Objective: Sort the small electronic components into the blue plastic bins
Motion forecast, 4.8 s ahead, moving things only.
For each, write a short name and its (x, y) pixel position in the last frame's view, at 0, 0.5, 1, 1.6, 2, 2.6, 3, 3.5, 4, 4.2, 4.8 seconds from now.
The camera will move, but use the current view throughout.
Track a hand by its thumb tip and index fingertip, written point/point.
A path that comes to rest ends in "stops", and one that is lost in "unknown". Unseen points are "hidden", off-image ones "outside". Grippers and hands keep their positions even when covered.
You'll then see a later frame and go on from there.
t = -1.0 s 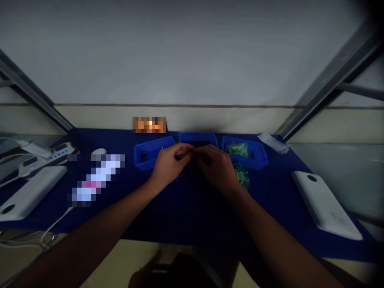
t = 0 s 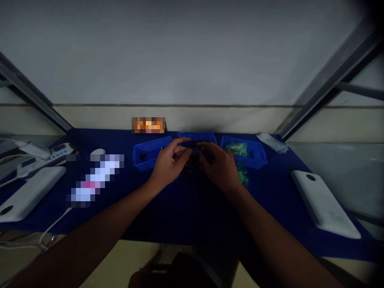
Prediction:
small dark electronic component with wire leads: (194, 150) (196, 152) (194, 149) (195, 148) (196, 148) (204, 143) (203, 144) (203, 144) (199, 148) (194, 150) (195, 146)
left hand: (193, 152)/(192, 141) (196, 155)/(195, 150) (194, 154)/(191, 149) (195, 152)/(191, 144) (194, 152)/(189, 142) (202, 172)/(207, 165) (198, 172)/(206, 168) (193, 168)/(201, 166) (192, 154)/(194, 147) (192, 152)/(192, 147) (191, 151)/(192, 141)
right hand: (202, 153)/(196, 144) (201, 157)/(196, 153) (204, 152)/(194, 145) (198, 155)/(192, 152) (199, 153)/(192, 152) (208, 144)/(202, 144) (206, 143)/(203, 153) (204, 144)/(205, 159) (201, 150)/(198, 149) (198, 157)/(195, 151) (201, 153)/(199, 141)

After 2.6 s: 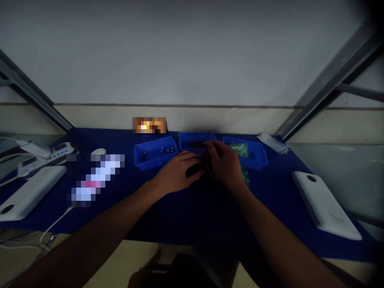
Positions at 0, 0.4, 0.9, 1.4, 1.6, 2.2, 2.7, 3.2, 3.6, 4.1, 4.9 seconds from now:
small dark electronic component with wire leads: (205, 143) (204, 144) (203, 144) (200, 148) (195, 150) stops
left hand: (203, 173)/(208, 165) (199, 172)/(207, 169) (193, 168)/(201, 167) (193, 154)/(195, 148) (193, 153)/(193, 147) (192, 151)/(193, 141) (196, 157)/(197, 150) (194, 154)/(194, 146) (192, 153)/(194, 150) (195, 155)/(198, 148) (194, 153)/(192, 142)
right hand: (209, 144)/(203, 145) (207, 144)/(204, 154) (205, 144)/(206, 159) (202, 150)/(199, 150) (198, 157)/(196, 151) (202, 153)/(200, 142) (199, 151)/(198, 151) (200, 155)/(196, 152) (201, 156)/(195, 145) (201, 157)/(195, 153) (199, 154)/(196, 153)

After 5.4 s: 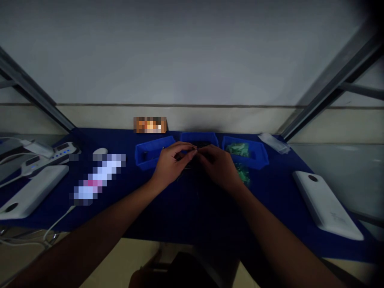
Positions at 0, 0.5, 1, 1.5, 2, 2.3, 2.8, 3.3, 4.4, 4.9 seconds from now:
small dark electronic component with wire leads: (197, 149) (201, 148) (208, 143) (206, 143) (207, 143) (200, 144) (199, 150) stops
left hand: (196, 152)/(198, 151) (195, 153)/(197, 148) (207, 180)/(213, 175) (197, 168)/(204, 166) (198, 169)/(203, 170) (196, 156)/(197, 154) (199, 154)/(197, 147) (197, 155)/(196, 150) stops
right hand: (198, 155)/(194, 153) (203, 149)/(200, 151) (210, 142)/(207, 148) (209, 144)/(205, 147) (211, 144)/(205, 146) (207, 150)/(198, 144) (203, 155)/(195, 147) (204, 155)/(196, 151) (202, 157)/(198, 151) (203, 155)/(200, 152)

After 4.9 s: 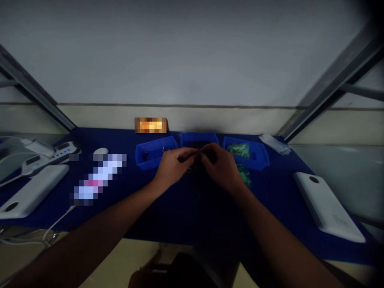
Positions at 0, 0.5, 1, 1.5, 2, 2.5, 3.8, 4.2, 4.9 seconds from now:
small dark electronic component with wire leads: (199, 151) (198, 152) (198, 152) (190, 145) (181, 146) hidden hidden hidden hidden
small dark electronic component with wire leads: hidden hidden hidden hidden hidden (193, 156) (197, 149) stops
left hand: (197, 157)/(199, 151) (195, 159)/(198, 151) (197, 157)/(197, 146) (186, 148)/(193, 143) (177, 148)/(185, 142) (189, 154)/(198, 150) (195, 155)/(197, 149) (195, 152)/(196, 146) (196, 154)/(198, 145)
right hand: (204, 156)/(200, 152) (202, 155)/(200, 153) (202, 159)/(199, 154) (196, 162)/(192, 159) (187, 175)/(179, 173) (196, 164)/(189, 164) (202, 154)/(197, 150) (202, 155)/(195, 146) (200, 155)/(197, 150)

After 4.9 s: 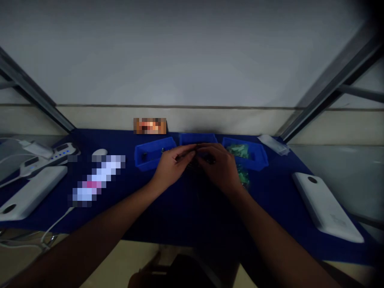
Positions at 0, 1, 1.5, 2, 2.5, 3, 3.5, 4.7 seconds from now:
small dark electronic component with wire leads: (196, 149) (196, 147) (197, 150) (195, 151) (198, 150) (204, 144) (204, 146) (196, 150)
left hand: (195, 155)/(197, 146) (195, 153)/(194, 147) (196, 153)/(199, 148) (196, 157)/(192, 156) (197, 154)/(192, 149) (199, 163)/(203, 156) (200, 172)/(207, 167) (195, 155)/(193, 146)
right hand: (199, 156)/(196, 151) (203, 156)/(194, 143) (201, 157)/(197, 153) (204, 154)/(194, 152) (200, 156)/(196, 154) (208, 146)/(204, 145) (205, 145)/(204, 156) (201, 158)/(195, 148)

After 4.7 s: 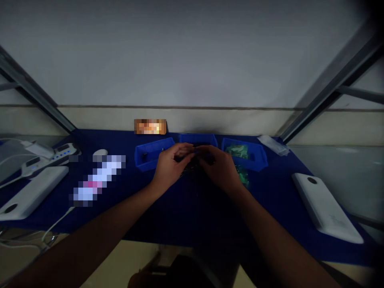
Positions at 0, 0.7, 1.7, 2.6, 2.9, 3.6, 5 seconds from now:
right hand: (201, 158)/(195, 149) (201, 155)/(198, 152) (203, 155)/(196, 154) (200, 160)/(193, 153) (203, 155)/(196, 150) (202, 155)/(193, 153) (205, 152)/(199, 148)

